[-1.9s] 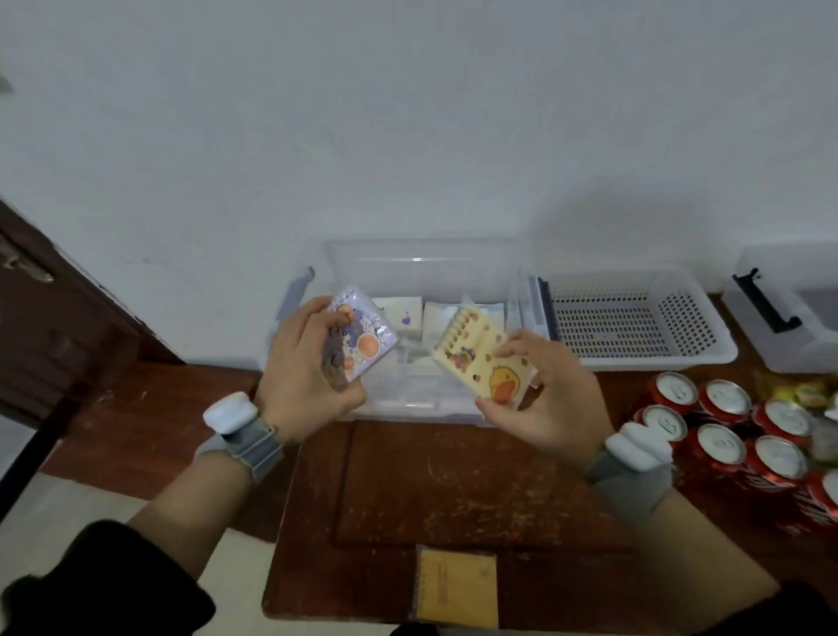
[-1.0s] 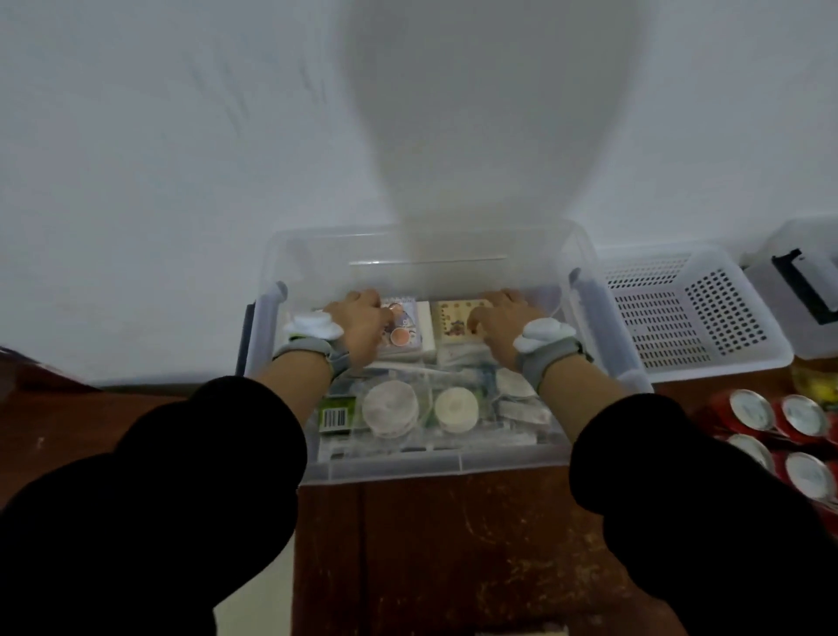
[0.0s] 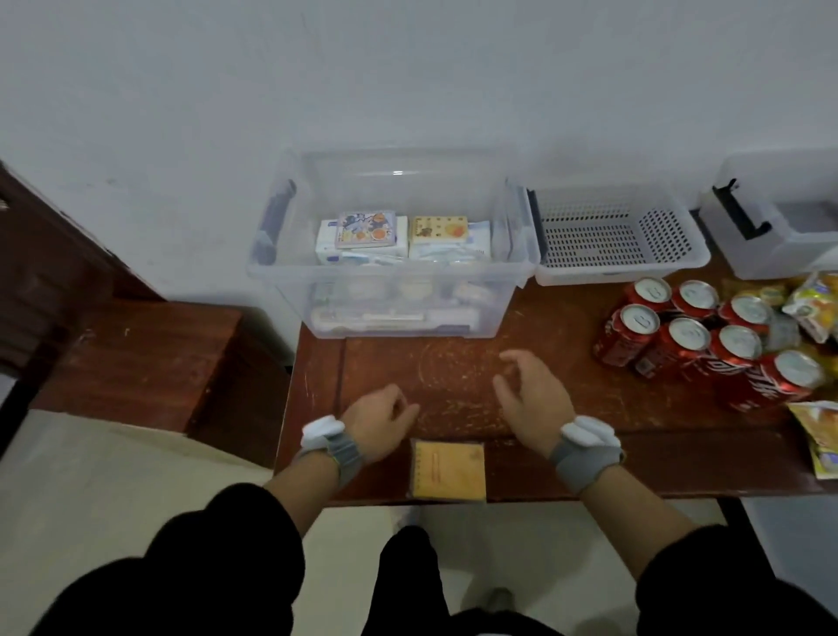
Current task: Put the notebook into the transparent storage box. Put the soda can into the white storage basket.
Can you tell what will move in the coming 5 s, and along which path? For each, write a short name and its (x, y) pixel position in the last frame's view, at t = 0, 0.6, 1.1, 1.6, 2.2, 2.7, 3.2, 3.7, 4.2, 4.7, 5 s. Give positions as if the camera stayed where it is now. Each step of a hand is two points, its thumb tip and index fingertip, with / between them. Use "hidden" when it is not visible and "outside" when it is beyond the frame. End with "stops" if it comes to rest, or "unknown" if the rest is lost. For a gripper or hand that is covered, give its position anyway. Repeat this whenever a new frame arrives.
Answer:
plain orange-yellow spiral notebook: (448, 471) (457, 435) (434, 234) (404, 210) (427, 218) (455, 216) stops
red soda can: (627, 334) (627, 334) (627, 334) (627, 334) (627, 334) (627, 334) (627, 334) (639, 327) (661, 228) (626, 195) (601, 202)
red soda can: (779, 379) (779, 379) (779, 379) (779, 379) (779, 379) (779, 379) (783, 375) (787, 370) outside (713, 194) (698, 204)
left hand: (417, 404)/(402, 412) (427, 430)/(426, 419) (396, 247)/(388, 210) (378, 222)/(375, 212) (392, 209)/(395, 223) (468, 167)/(451, 197) (657, 310)/(656, 282) (663, 346)/(652, 315) (687, 246)/(670, 205) (659, 205)/(619, 167) (634, 208)/(595, 178)
right hand: (498, 376)/(501, 357) (491, 423)/(484, 422) (472, 223)/(472, 224) (434, 208)/(438, 200) (455, 215)/(453, 209) (573, 176)/(556, 195) (750, 358)/(785, 327) (761, 384)/(794, 339) (820, 267)/outside (696, 212)/(724, 158) (683, 223)/(695, 182)

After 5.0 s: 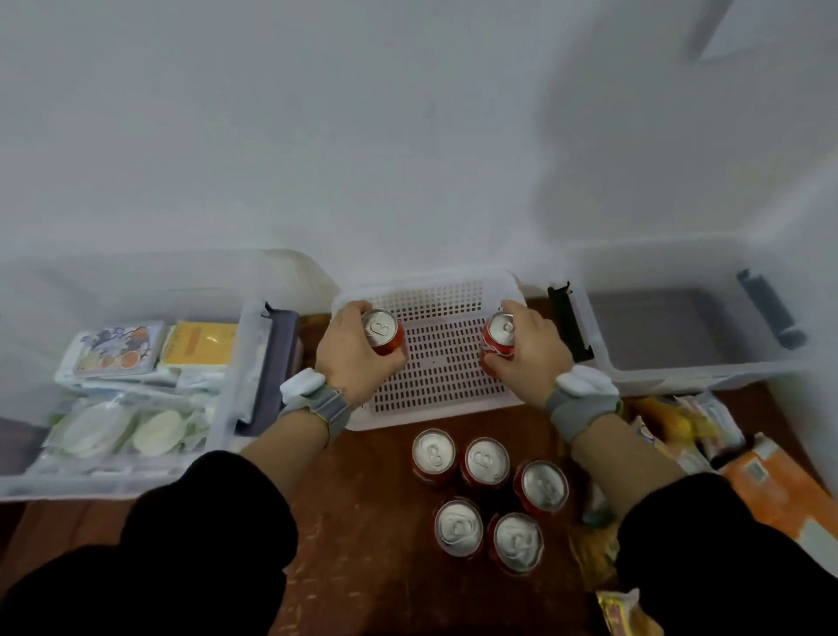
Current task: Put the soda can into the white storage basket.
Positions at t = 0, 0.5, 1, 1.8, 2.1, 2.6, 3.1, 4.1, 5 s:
red soda can: (500, 334) (430, 319) (426, 314) (432, 312) stops
red soda can: (433, 455) (433, 455) (433, 455) (434, 455) (433, 456) (405, 435) (398, 366) (402, 354) (405, 341)
red soda can: (486, 464) (486, 464) (486, 464) (482, 462) (484, 462) (496, 439) (492, 348) (478, 311) (478, 311)
left hand: (411, 348)/(370, 303) (400, 343)/(379, 301) (393, 337)/(375, 294) (434, 459)/(442, 419) (434, 485)/(440, 417) (421, 465)/(411, 402) (422, 379)/(397, 346) (416, 379)/(385, 326) (463, 562)/(453, 487)
right hand: (487, 354)/(505, 301) (426, 338)/(431, 280) (423, 328)/(429, 275) (479, 447)/(476, 430) (475, 486)/(472, 431) (479, 471)/(484, 400) (473, 363)/(495, 318) (496, 355)/(517, 310) (515, 480)/(545, 452)

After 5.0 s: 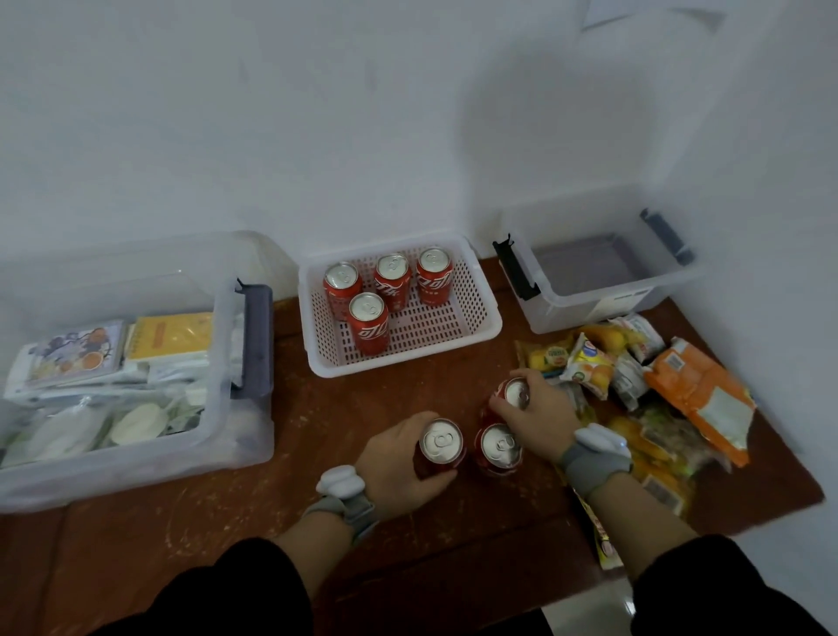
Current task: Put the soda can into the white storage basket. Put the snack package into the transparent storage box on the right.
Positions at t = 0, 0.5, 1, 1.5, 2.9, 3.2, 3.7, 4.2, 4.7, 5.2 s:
red soda can: (440, 446) (358, 335) (351, 334) stops
red soda can: (511, 397) (496, 308) (433, 301) (420, 299) stops
red soda can: (498, 449) (498, 449) (498, 449) (498, 449) (447, 362) (407, 309) (404, 326) stops
left hand: (458, 468)/(439, 411) (391, 349)/(351, 310) (372, 347)/(345, 316) (373, 344)/(342, 308) (474, 384)/(451, 333) (436, 322)/(409, 283) (421, 337)/(396, 295) (415, 334)/(387, 294) (493, 330)/(494, 319) (679, 367)/(668, 374)
right hand: (490, 398)/(510, 373) (498, 298)/(520, 282) (410, 294)/(440, 279) (395, 306)/(427, 283) (536, 384)/(533, 359) (500, 339)/(510, 302) (492, 343)/(502, 303) (493, 348)/(498, 305) (629, 406)/(629, 381) (784, 407)/(786, 403)

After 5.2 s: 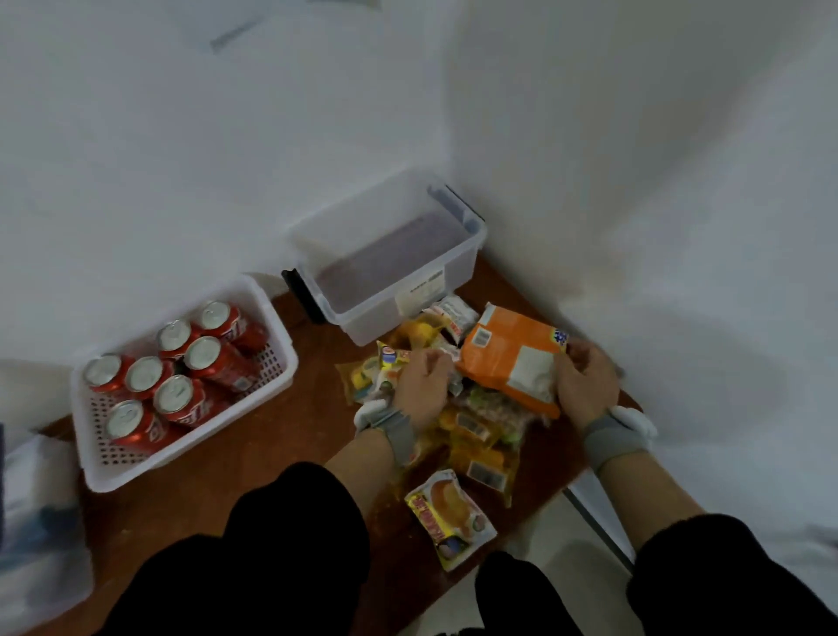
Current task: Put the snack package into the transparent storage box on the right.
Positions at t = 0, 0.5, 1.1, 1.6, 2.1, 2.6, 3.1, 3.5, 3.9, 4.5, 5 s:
orange instant noodle packet: (513, 358) (506, 346) (412, 290) (379, 204) (368, 249) (380, 273) (374, 273) stops
yellow and white cake packet: (390, 368) (390, 368) (390, 368) (390, 368) (390, 368) (390, 368) (390, 368) (406, 356) (399, 354) (350, 264) (350, 260)
white snack packet: (452, 316) (452, 316) (452, 316) (452, 316) (452, 316) (452, 316) (452, 316) (446, 315) (471, 315) (423, 240) (429, 270)
left hand: (449, 350)/(449, 356) (461, 318)/(450, 330) (376, 293)/(380, 283) (293, 189)/(346, 226) (364, 239)/(356, 246) (369, 275)/(356, 233) (372, 267)/(366, 273) (414, 355)/(401, 331) (405, 372)/(388, 332) (357, 278)/(334, 250) (357, 275)/(334, 251)
right hand: (562, 351)/(570, 342) (537, 320)/(540, 322) (440, 289)/(436, 292) (407, 227)/(408, 198) (426, 238)/(423, 206) (432, 235)/(427, 242) (432, 234)/(433, 235) (448, 319)/(456, 303) (468, 340)/(480, 298) (438, 242)/(417, 222) (431, 255)/(420, 258)

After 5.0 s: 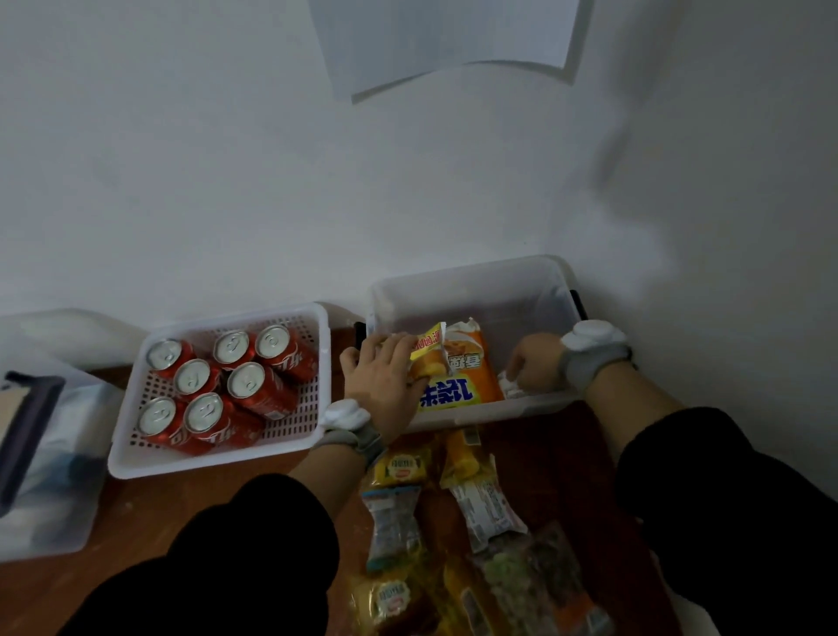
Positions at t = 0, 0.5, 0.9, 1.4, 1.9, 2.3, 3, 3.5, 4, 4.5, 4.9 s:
yellow and white cake packet: (427, 351) (506, 336) (519, 346) (504, 351) stops
white snack packet: (486, 509) (486, 509) (486, 509) (486, 509) (478, 495) (480, 489) (513, 486) (552, 349) (487, 320) (484, 322) (490, 318)
grey-blue snack packet: (393, 525) (393, 525) (393, 525) (393, 525) (395, 543) (399, 519) (399, 512) (426, 327) (416, 351) (426, 332) (427, 331)
left hand: (427, 375)/(413, 338) (515, 350)/(492, 320) (506, 346)/(507, 327) (475, 337)/(479, 331) (404, 499)/(397, 497) (388, 556)/(395, 495) (393, 553)/(394, 502) (410, 359)/(426, 332) (424, 359)/(421, 343) (423, 328)/(427, 326) (435, 333)/(433, 331)
right hand: (520, 377)/(506, 370) (586, 354)/(577, 347) (581, 349)/(568, 345) (581, 350)/(601, 349) (452, 515)/(493, 501) (461, 521)/(490, 499) (494, 507)/(529, 490) (534, 372)/(581, 344) (491, 320)/(492, 301) (507, 319)/(504, 311) (506, 327)/(502, 318)

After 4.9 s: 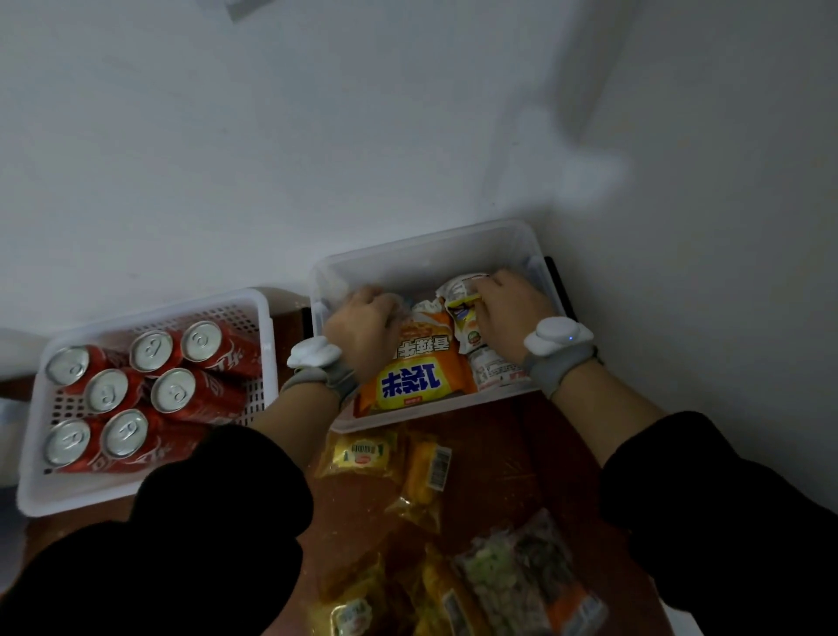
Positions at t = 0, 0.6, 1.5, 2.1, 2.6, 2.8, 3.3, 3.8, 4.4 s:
yellow wrapped cake: (363, 454) (379, 448) (362, 477) (405, 326) (414, 328) (413, 328) (396, 331) stops
yellow wrapped cake: (426, 476) (419, 479) (445, 470) (499, 355) (470, 312) (470, 312) (480, 318) stops
yellow wrapped cake: (351, 610) (351, 610) (351, 610) (351, 610) (351, 610) (351, 610) (351, 610) (367, 598) (341, 503)
yellow wrapped cake: (446, 597) (446, 597) (446, 597) (446, 597) (446, 597) (446, 597) (446, 597) (439, 569) (431, 495)
left hand: (401, 313)/(398, 310) (357, 497)/(367, 452) (352, 522)/(345, 480) (384, 358)/(381, 326) (379, 340)/(381, 330) (385, 343)/(385, 326) (354, 449)/(352, 438) outside/(353, 594) (336, 547)/(327, 515)
right hand: (481, 301)/(476, 289) (411, 483)/(417, 454) (441, 505)/(442, 433) (501, 375)/(498, 326) (492, 322)/(478, 319) (500, 338)/(483, 328) (451, 427)/(443, 415) (413, 603)/(433, 527) (408, 531)/(430, 498)

